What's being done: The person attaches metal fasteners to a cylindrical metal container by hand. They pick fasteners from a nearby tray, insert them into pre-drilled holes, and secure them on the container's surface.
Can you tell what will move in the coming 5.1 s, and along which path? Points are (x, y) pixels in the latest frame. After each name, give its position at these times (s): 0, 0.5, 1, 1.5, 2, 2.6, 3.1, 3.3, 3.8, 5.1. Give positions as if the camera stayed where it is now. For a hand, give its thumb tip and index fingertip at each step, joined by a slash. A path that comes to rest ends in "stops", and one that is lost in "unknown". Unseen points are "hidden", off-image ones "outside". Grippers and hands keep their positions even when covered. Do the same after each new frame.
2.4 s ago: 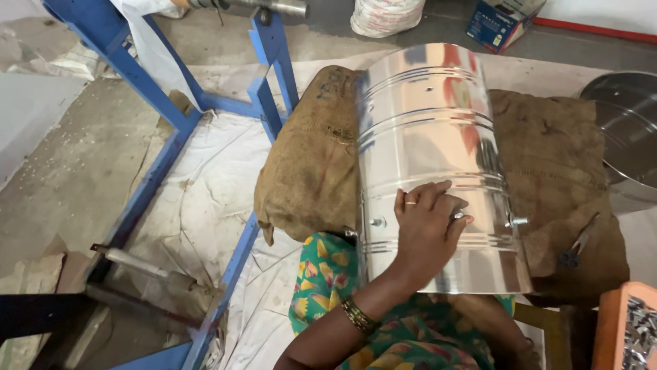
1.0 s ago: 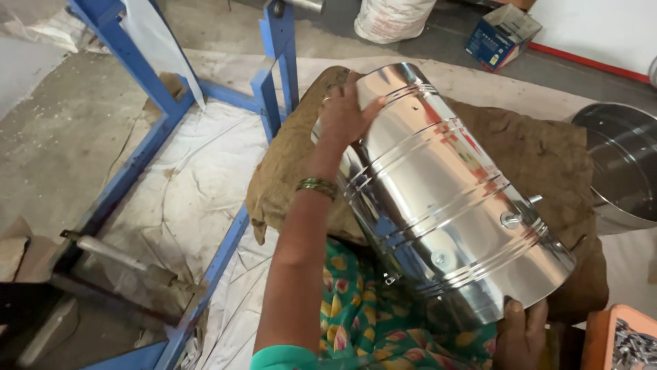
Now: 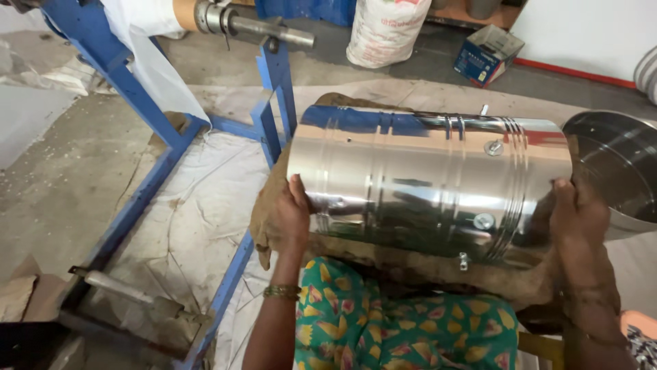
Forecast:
shiny ribbed steel cylinder: (431, 185) (446, 179) (468, 188) (491, 195) (504, 198) (492, 193) (431, 162) (417, 161) (461, 162) (551, 176)
left hand: (295, 176)/(299, 188) (319, 208)/(322, 212) (403, 299)/(398, 292) (472, 342)/(460, 323) outside/(503, 342) (435, 261)/(476, 238) (353, 259)/(348, 227) (351, 275)/(345, 241) (383, 262)/(375, 224) (548, 238)/(539, 184)
right hand: (560, 183)/(557, 178) (582, 183)/(578, 178) (605, 159)/(603, 153) (471, 284)/(486, 238) (507, 320)/(526, 281) (499, 325)/(534, 297) (471, 271)/(462, 232) (455, 259)/(423, 232) (527, 262)/(533, 233) (558, 298)/(585, 266)

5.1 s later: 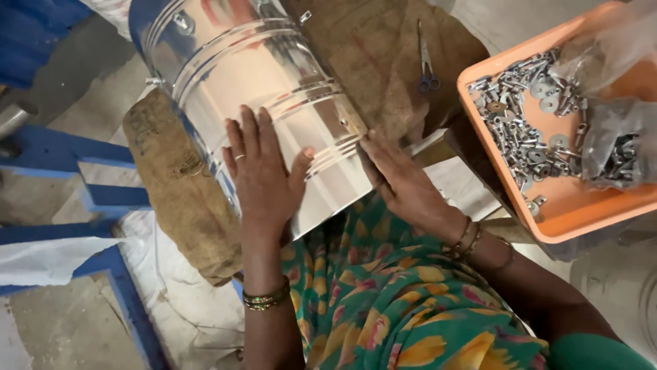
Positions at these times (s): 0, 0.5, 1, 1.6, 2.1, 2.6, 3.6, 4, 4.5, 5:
shiny ribbed steel cylinder: (257, 103) (256, 100) (259, 107) (264, 112) (258, 109) (259, 110) (261, 121) (261, 118) (226, 131) (212, 138)
left hand: (312, 151)/(262, 114) (310, 145)/(262, 109) (310, 144)/(268, 109) (307, 144)/(266, 111) (301, 142)/(263, 111) (293, 144)/(258, 115) (289, 147)/(253, 115) (293, 140)/(255, 110) (263, 146)/(248, 127) (296, 163)/(276, 126)
right hand: (373, 178)/(362, 136) (561, 92)/(564, 76) (545, 110)/(557, 106) (539, 120)/(554, 117) (538, 88)/(539, 82) (510, 100)/(518, 94) (499, 100)/(502, 98) (488, 102)/(497, 98) (501, 65)/(492, 68) (311, 133)/(299, 137)

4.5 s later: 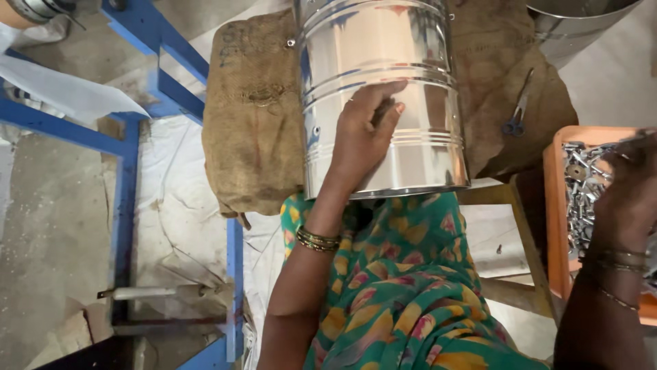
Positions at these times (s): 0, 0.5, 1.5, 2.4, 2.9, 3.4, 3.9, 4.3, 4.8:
shiny ribbed steel cylinder: (378, 77) (368, 76) (359, 83) (359, 83) (359, 83) (360, 85) (365, 80) (374, 76) (374, 81)
small metal eyelet fastener: hidden (430, 118) (395, 120) (383, 125) (360, 101) (381, 107) (385, 113) stops
round metal washer: hidden hidden (417, 117) (406, 118) (367, 103) (372, 109) (377, 116) (380, 122) hidden
left hand: (402, 107)/(403, 84) (428, 136)/(432, 95) (395, 128)/(398, 113) (392, 133)/(392, 118) (371, 108)/(365, 93) (389, 115)/(384, 107) (391, 120)/(385, 110) (397, 124)/(379, 100) (390, 117)/(383, 110)
right hand: (637, 154)/(625, 153) (443, 119)/(428, 118) (421, 125)/(416, 109) (416, 137)/(410, 105) (429, 130)/(427, 105) (444, 126)/(442, 107) (442, 126)/(441, 109) (445, 125)/(443, 108) (450, 124)/(447, 108)

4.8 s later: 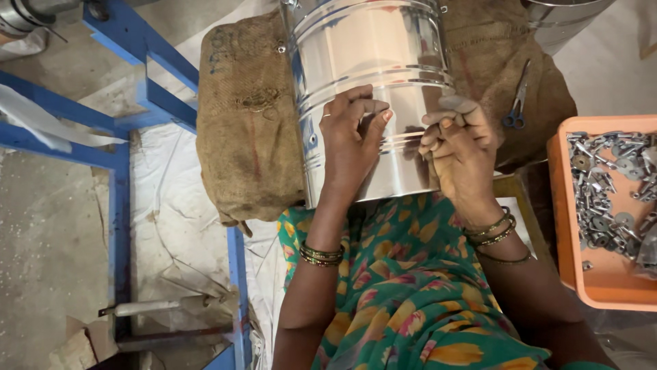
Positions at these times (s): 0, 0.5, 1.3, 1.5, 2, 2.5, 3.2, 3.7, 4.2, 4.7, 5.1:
shiny ribbed steel cylinder: (370, 80) (389, 76) (396, 73) (382, 79) (355, 75) (363, 73) (345, 83) stops
small metal eyelet fastener: (384, 115) (388, 115) (391, 116) (387, 120) (386, 111) (392, 108) (394, 115) stops
left hand: (389, 116)/(381, 108) (397, 119)/(388, 110) (401, 121)/(392, 111) (397, 124)/(388, 112) (394, 117)/(383, 107) (399, 115)/(386, 102) (401, 123)/(387, 110) stops
right hand: (449, 119)/(445, 103) (483, 130)/(479, 118) (651, 206)/(652, 202) (642, 208)/(642, 210) (511, 193)/(503, 186) (418, 131)/(403, 119) unknown

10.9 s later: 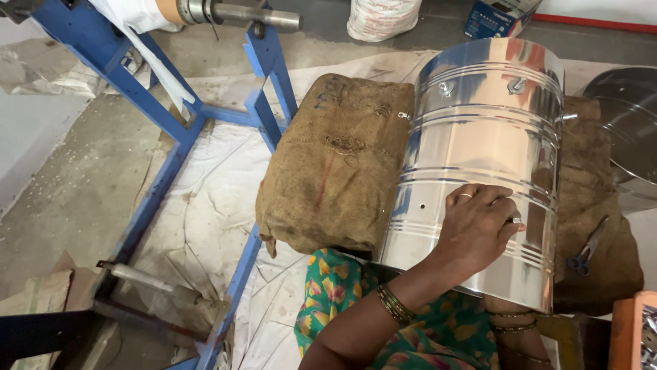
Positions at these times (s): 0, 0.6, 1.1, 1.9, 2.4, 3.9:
shiny ribbed steel cylinder: (476, 172) (460, 156) (450, 157) (446, 179) (456, 182) (508, 185)
small metal eyelet fastener: (516, 220) (453, 195) hidden hidden hidden (455, 213)
left hand: (519, 228)/(510, 216) (458, 201)/(451, 191) (419, 191)/(412, 166) (387, 207)/(381, 179) (396, 202)/(395, 175) (528, 260)/(524, 225)
right hand: (517, 233)/(501, 219) (473, 279)/(461, 280) (492, 288)/(516, 281) (515, 301)/(544, 248) (522, 303)/(545, 264) (547, 325)/(570, 281)

